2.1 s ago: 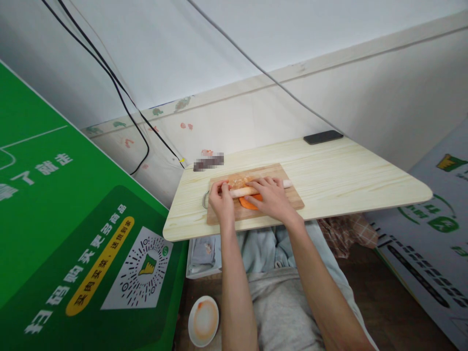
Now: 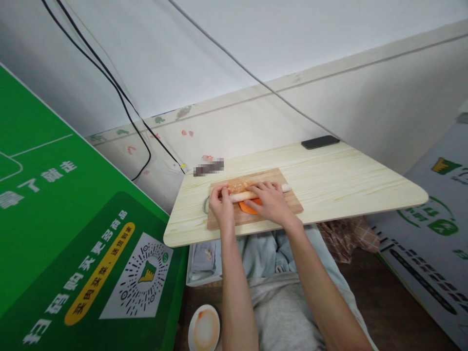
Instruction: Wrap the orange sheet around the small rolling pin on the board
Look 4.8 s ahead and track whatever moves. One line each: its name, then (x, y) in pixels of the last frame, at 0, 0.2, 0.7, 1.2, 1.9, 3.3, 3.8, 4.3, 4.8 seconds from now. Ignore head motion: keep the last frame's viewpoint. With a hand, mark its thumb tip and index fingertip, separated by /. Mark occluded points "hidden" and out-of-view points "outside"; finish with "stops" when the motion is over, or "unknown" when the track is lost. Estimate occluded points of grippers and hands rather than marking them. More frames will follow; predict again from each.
right hand: (246, 198)/(246, 190) (245, 198)/(245, 190) (245, 199)/(245, 189) (245, 198)/(245, 189) (245, 199)/(246, 189) (240, 200)/(239, 187) (242, 207)/(240, 192) (241, 200)/(239, 187) (242, 209)/(239, 189)

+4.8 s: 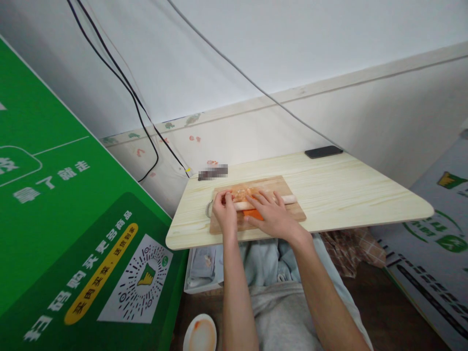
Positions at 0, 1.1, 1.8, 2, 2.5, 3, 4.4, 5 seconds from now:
right hand: (245, 215)/(243, 195) (246, 210)/(243, 194) (246, 214)/(243, 197) (246, 208)/(243, 194) (244, 205)/(245, 192) (246, 211)/(244, 196) (241, 212)/(238, 194) (241, 211)/(237, 197)

